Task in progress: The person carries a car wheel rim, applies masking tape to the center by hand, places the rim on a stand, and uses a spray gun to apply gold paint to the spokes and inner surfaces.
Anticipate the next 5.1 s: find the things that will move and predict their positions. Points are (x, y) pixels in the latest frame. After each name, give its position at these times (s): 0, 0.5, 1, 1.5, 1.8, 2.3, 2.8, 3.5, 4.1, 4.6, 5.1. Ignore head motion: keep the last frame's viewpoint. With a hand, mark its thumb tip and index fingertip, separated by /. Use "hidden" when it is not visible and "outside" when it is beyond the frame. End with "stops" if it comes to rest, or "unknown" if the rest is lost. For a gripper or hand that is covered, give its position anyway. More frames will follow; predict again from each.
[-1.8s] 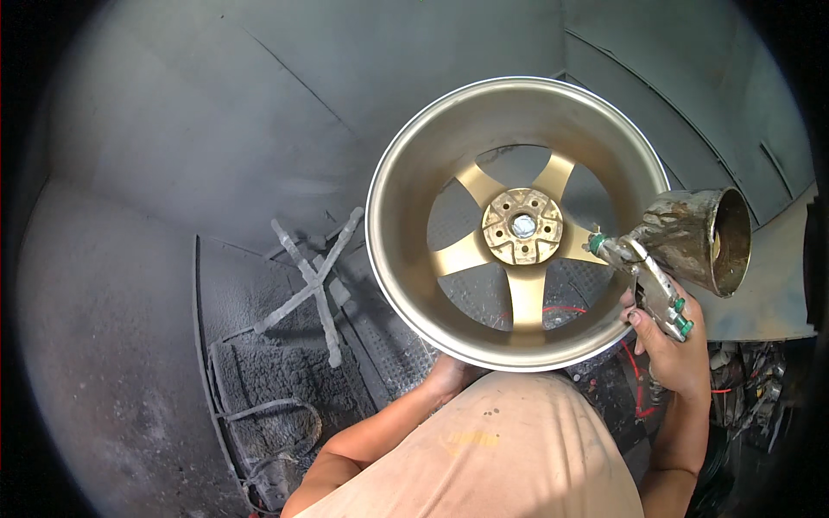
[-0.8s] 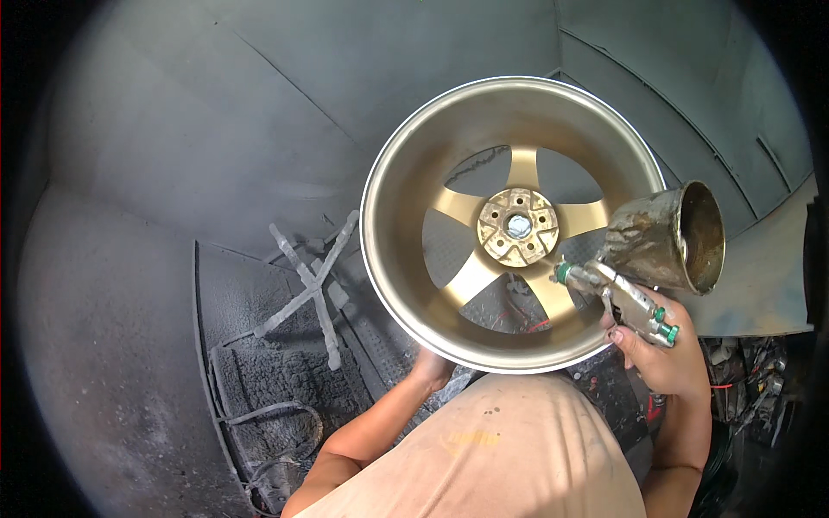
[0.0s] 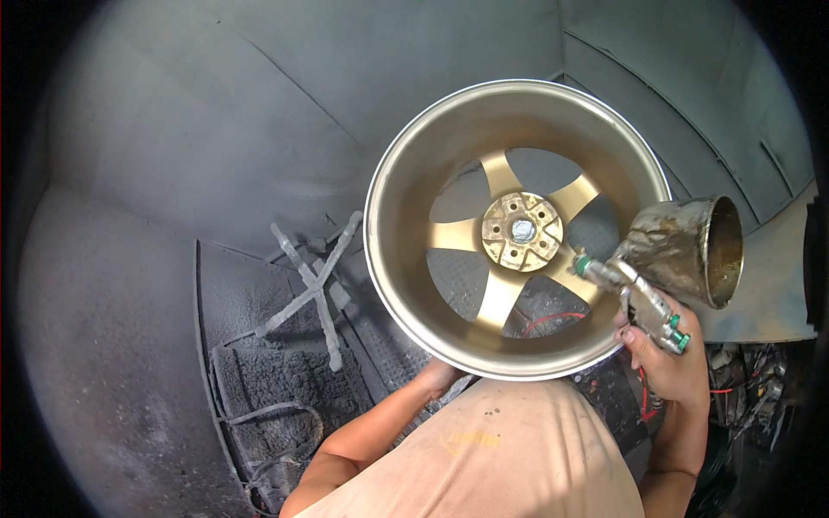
metal spray gun with paint cup: (654, 278) (646, 290) (652, 289) (658, 281) (648, 288) (655, 296) (658, 302) (665, 304) (706, 262) (699, 261) (673, 279)
left hand: (471, 341)/(483, 341) (450, 328)/(461, 324) (469, 333)/(485, 332) (448, 323)/(459, 323) (441, 318)/(453, 317) (462, 329)/(473, 324) (434, 308)/(445, 305) (452, 322)/(462, 317) (482, 369)/(492, 355) (435, 306)/(450, 303) (464, 339)/(474, 329)
right hand: (625, 334)/(626, 287) (623, 351)/(619, 305) (629, 352)/(627, 304) (630, 339)/(629, 297) (618, 347)/(619, 302) (626, 353)/(628, 306) (635, 359)/(633, 310) (633, 364)/(636, 306) (670, 309)/(671, 283) (656, 311)/(661, 279) (640, 330)/(645, 286)

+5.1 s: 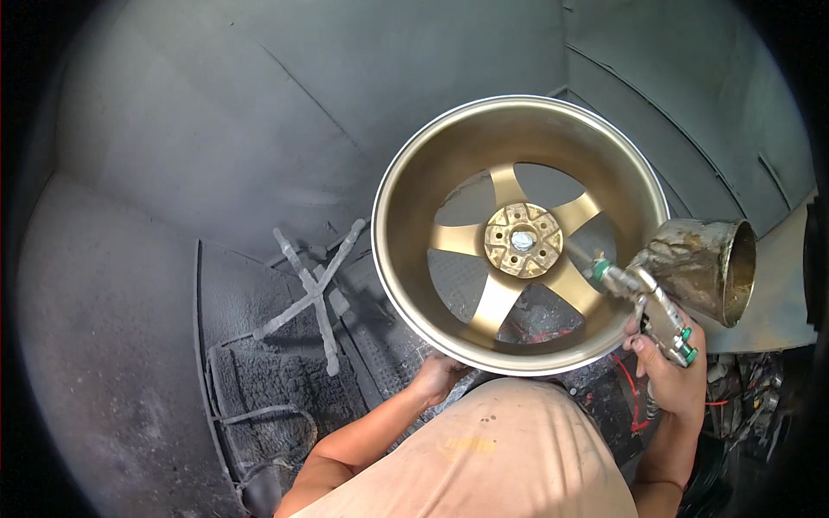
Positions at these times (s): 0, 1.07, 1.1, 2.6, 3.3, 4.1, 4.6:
metal spray gun with paint cup: (667, 290) (662, 295) (661, 296) (666, 289) (673, 284) (675, 287) (662, 307)
left hand: (463, 349)/(472, 339) (464, 354)/(472, 347) (456, 344)/(464, 338) (444, 325)/(455, 323) (468, 341)/(478, 337) (440, 326)/(445, 321) (471, 348)/(481, 345)
right hand: (635, 339)/(639, 297) (645, 339)/(643, 303) (639, 344)/(636, 308) (630, 345)/(630, 306) (635, 336)/(636, 300) (639, 334)/(640, 306) (630, 356)/(631, 311)

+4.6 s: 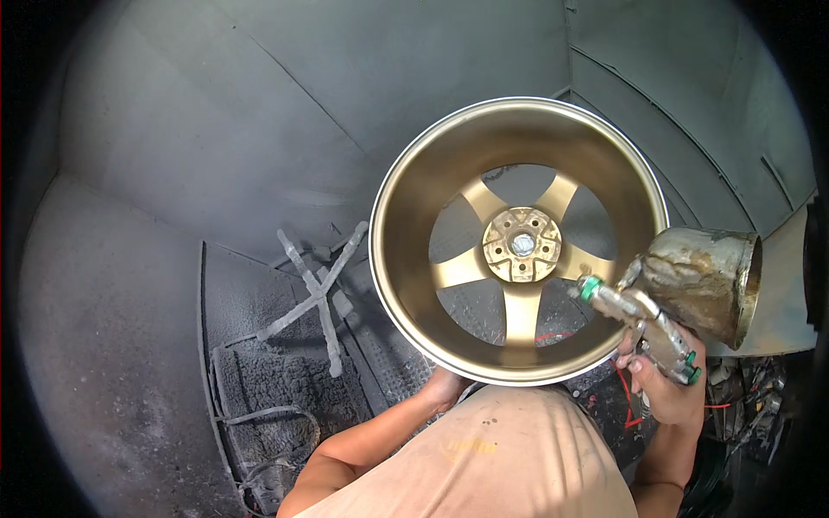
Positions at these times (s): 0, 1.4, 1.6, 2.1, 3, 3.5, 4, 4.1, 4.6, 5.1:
gold five-spoke wheel rim: (521, 242) (523, 244) (524, 244) (525, 249) (534, 238) (533, 237) (530, 233) (532, 229) (515, 230) (510, 230)
metal spray gun with paint cup: (665, 311) (666, 321) (696, 298) (639, 349) (648, 169) (648, 159) (544, 48) (584, 28) (768, 138) hidden
left hand: (474, 350)/(484, 348) (483, 362)/(495, 361) (476, 361)/(486, 359) (430, 316)/(442, 315) (448, 332)/(454, 316) (454, 330)/(459, 315) (450, 343)/(462, 327) (430, 308)/(436, 293) (482, 373)/(492, 355) (455, 355)/(463, 339)
right hand: (632, 360)/(634, 314) (633, 373)/(636, 328) (657, 344)/(660, 317) (615, 398)/(619, 353) (622, 250)/(626, 218) (627, 250)/(634, 198) (548, 133)/(567, 127) (581, 111)/(603, 97) (755, 221)/(764, 191) (770, 411)/(786, 359)

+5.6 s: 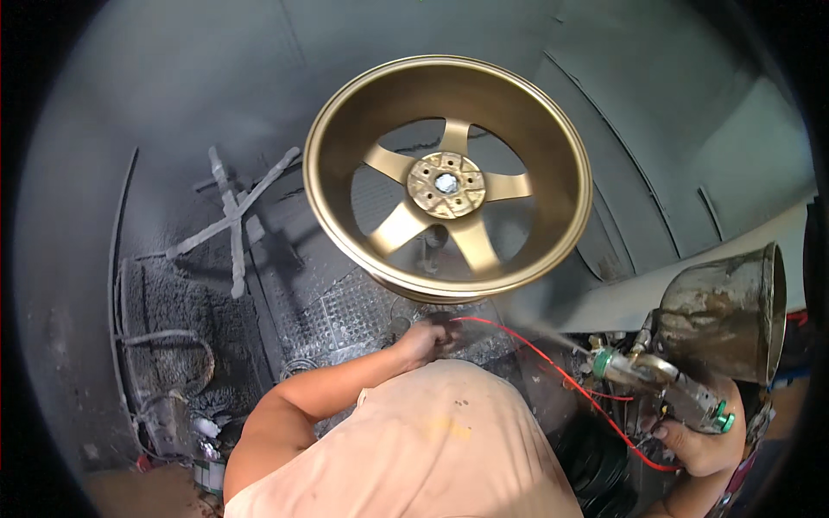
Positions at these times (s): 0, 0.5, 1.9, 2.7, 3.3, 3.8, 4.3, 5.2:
metal spray gun with paint cup: (684, 356) (632, 286) (651, 115) (653, 132) (590, 168) (612, 184) (616, 204) (632, 226)
left hand: (444, 337)/(455, 321) (416, 313)/(414, 288) (372, 257)/(371, 242) (378, 282)/(377, 267) (418, 326)/(427, 309) (368, 270)/(373, 259) (397, 305)/(405, 289) (388, 296)/(395, 284)
right hand: (657, 429)/(662, 373) (610, 380)/(626, 298) (626, 152)/(630, 143) (623, 169)/(629, 161) (558, 226)/(564, 195) (577, 224)/(583, 206) (578, 234)/(586, 222) (591, 258)/(598, 243)

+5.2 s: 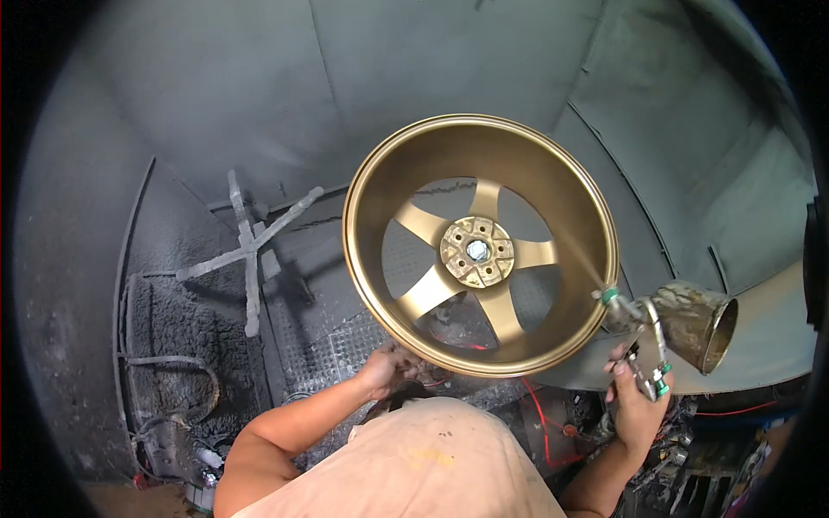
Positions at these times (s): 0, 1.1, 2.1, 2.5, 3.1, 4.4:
metal spray gun with paint cup: (661, 334) (647, 361) (689, 364) (667, 437) (756, 325) (540, 414)
left hand: (409, 360)/(416, 348) (410, 368)/(418, 345) (429, 383)/(447, 364) (427, 385)/(444, 363) (419, 388)/(435, 374) (438, 440)/(433, 430)
right hand: (619, 365)/(626, 345) (597, 385)/(604, 368) (645, 382)/(658, 363) (626, 471)/(639, 444) (725, 361)/(729, 340) (512, 432)/(517, 424)

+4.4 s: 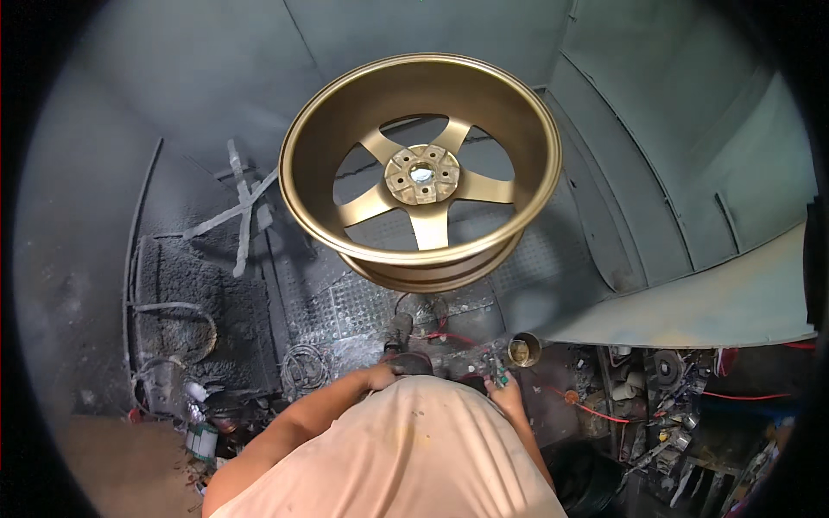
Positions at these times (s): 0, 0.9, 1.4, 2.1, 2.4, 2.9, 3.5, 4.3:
metal spray gun with paint cup: (510, 360) (425, 407) (319, 457) (161, 345) (158, 361) (150, 372) stops
left hand: (410, 382)/(410, 374) (378, 489)/(375, 483) outside outside (415, 510)/(418, 509) outside (370, 500)/(367, 492) (331, 188)/(334, 145)
right hand: (489, 382)/(497, 375) (433, 421)/(443, 418) (347, 463)/(347, 454) (150, 359)/(161, 356) (148, 364)/(159, 370) (178, 398)/(180, 384) (384, 461)/(403, 451) (338, 311)/(309, 347)

